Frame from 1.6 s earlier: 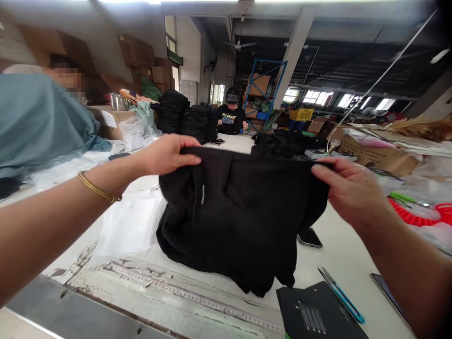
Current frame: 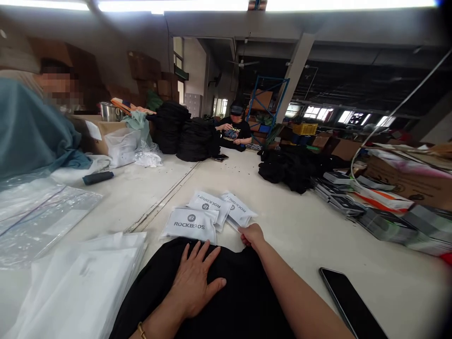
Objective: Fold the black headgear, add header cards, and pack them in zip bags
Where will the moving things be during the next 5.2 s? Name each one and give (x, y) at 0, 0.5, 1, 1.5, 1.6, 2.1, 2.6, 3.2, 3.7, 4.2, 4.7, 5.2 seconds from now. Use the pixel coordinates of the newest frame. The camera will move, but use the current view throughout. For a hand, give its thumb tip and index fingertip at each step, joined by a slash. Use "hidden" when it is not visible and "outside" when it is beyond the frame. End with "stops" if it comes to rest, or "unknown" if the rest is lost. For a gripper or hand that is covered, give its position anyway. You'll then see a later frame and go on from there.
frosted ROCKBROS zip bag: (239, 211) (267, 203) outside outside outside outside outside outside outside outside outside outside
left hand: (225, 279)/(221, 247) (228, 271)/(222, 243) outside/(168, 327) outside outside outside unknown
right hand: (239, 224)/(240, 225) (284, 209)/(292, 210) outside outside outside outside outside unknown

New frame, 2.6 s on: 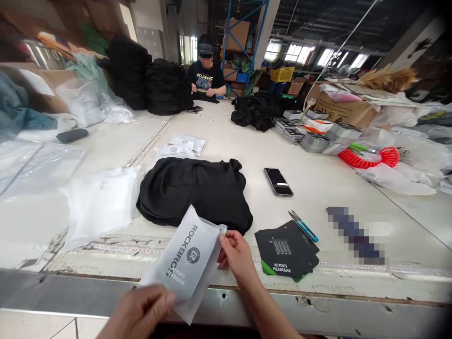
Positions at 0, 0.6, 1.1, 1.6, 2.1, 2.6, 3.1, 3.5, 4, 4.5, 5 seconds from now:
black fabric headgear: hidden hidden hidden hidden (219, 240) (210, 244) (210, 260) (214, 266) (208, 269) (196, 262) (194, 262)
frosted ROCKBROS zip bag: (185, 264) (189, 263) (187, 262) (185, 270) (104, 207) stops
black and green header card: hidden hidden hidden hidden (210, 269) (202, 264) (233, 261) (275, 252) (269, 250) stops
left hand: (173, 279)/(167, 295) (186, 253)/(181, 239) (183, 259)/(174, 241) (168, 243)/(172, 245) (87, 206)/(59, 198) (161, 237)/(161, 225) (210, 265)/(207, 252) (209, 263)/(198, 244) (201, 262)/(206, 246) (160, 239)/(178, 236) (201, 286)/(191, 239)
right hand: (219, 235)/(222, 239) (216, 255)/(216, 253) (198, 264)/(199, 254) (197, 258)/(198, 238) (224, 246)/(220, 239) (217, 247)/(216, 239) (242, 251)/(245, 243) (282, 246)/(285, 231) (233, 262)/(221, 250) (224, 250)/(215, 238) (207, 272)/(210, 245)

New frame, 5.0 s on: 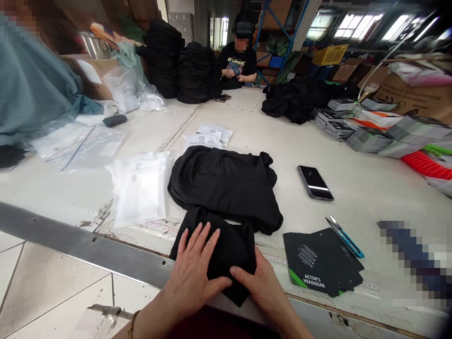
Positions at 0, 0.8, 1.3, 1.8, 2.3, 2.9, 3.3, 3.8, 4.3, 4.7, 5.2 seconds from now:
black fabric headgear: (220, 252) (215, 244) (215, 245) (207, 261) (210, 251) (213, 251) (217, 252) (235, 256) (308, 80) (229, 185) (230, 187)
left hand: (227, 277)/(219, 230) (170, 228)/(173, 203) (156, 236)/(160, 239) (139, 251)/(145, 247) (154, 224)/(145, 214) (156, 227)/(155, 226) (164, 224)/(163, 213) (174, 220)/(170, 218) (189, 66)/(192, 61) (187, 189)/(196, 190) (224, 169)/(222, 158)
right hand: (234, 264)/(236, 239) (264, 240)/(267, 222) (271, 262)/(270, 260) unknown

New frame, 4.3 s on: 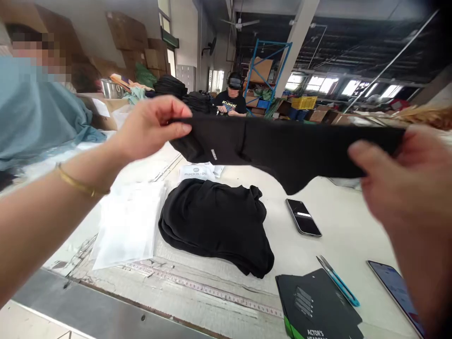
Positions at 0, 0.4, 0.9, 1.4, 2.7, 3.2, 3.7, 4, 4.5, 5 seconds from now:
black fabric headgear: (279, 146) (220, 221) (221, 221) (215, 209) (222, 201) (222, 196) (222, 191) stops
stack of black headgear: (215, 229) (215, 229) (215, 229) (211, 208) (218, 202) (219, 200) stops
frosted ROCKBROS zip bag: (196, 172) (196, 172) (196, 172) (196, 172) (216, 146) (246, 134) (240, 223) (201, 278) (203, 273) (199, 272)
frosted ROCKBROS zip bag: (215, 169) (215, 169) (215, 169) (215, 169) (238, 136) (320, 139) (244, 195) (211, 219) (285, 230) (281, 216)
left hand: (189, 134)/(192, 128) (178, 227)/(187, 228) (216, 204)/(214, 192) (217, 205)/(216, 192) (219, 195)/(216, 184) unknown
right hand: (347, 152)/(346, 140) (265, 271)/(260, 261) (245, 245)/(245, 253) (220, 169)/(225, 170) (220, 142)/(221, 145) (286, 111)/(291, 114) unknown

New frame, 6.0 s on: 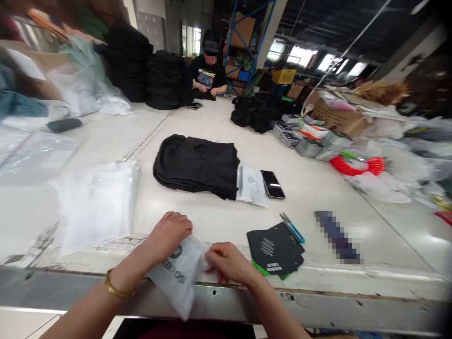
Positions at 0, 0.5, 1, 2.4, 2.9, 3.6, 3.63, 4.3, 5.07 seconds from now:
black fabric headgear: hidden hidden hidden hidden hidden (214, 231) (213, 230) (206, 236) (211, 249)
frosted ROCKBROS zip bag: (178, 270) (177, 244) (173, 248) (180, 257) (176, 267) (102, 196) (101, 197) (98, 202) (98, 202)
black and green header card: hidden hidden hidden hidden hidden (211, 246) (211, 245) (214, 250) (261, 247)
left hand: (190, 229)/(189, 238) (181, 305)/(173, 329) (168, 297)/(164, 320) (172, 259)/(161, 228) (166, 245)/(170, 233) (125, 197)/(112, 182) (126, 197)/(114, 184) (209, 246)/(208, 231) (208, 251)/(196, 219)
right hand: (204, 255)/(208, 263) (177, 281)/(178, 301) (164, 293)/(164, 312) (194, 251)/(194, 241) (185, 253)/(186, 239) (214, 231)/(214, 229) (214, 231)/(214, 228) (224, 236)/(229, 235) (254, 241)/(259, 230)

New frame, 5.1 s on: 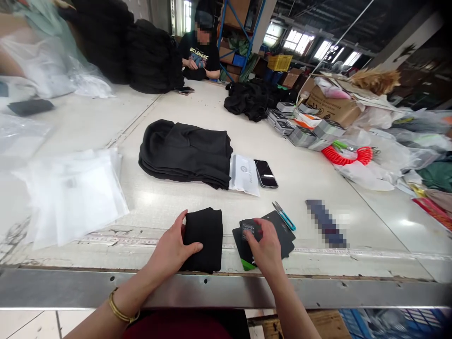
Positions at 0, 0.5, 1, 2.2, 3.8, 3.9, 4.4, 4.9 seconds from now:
black fabric headgear: (202, 240) (194, 241) (190, 239) (166, 234) (181, 147) (184, 114) (180, 193) (174, 227)
left hand: (199, 242)/(187, 210) (187, 233)/(192, 217) (169, 222)/(177, 215) (119, 225)/(128, 213) (124, 101)/(118, 105) (101, 35)/(109, 53) (113, 218)/(132, 213) (161, 218)/(157, 206)
right hand: (247, 230)/(252, 220) (220, 228)/(223, 213) (205, 237)/(203, 222) (200, 243)/(200, 231) (247, 108)/(245, 110) (259, 71)/(256, 70) unknown

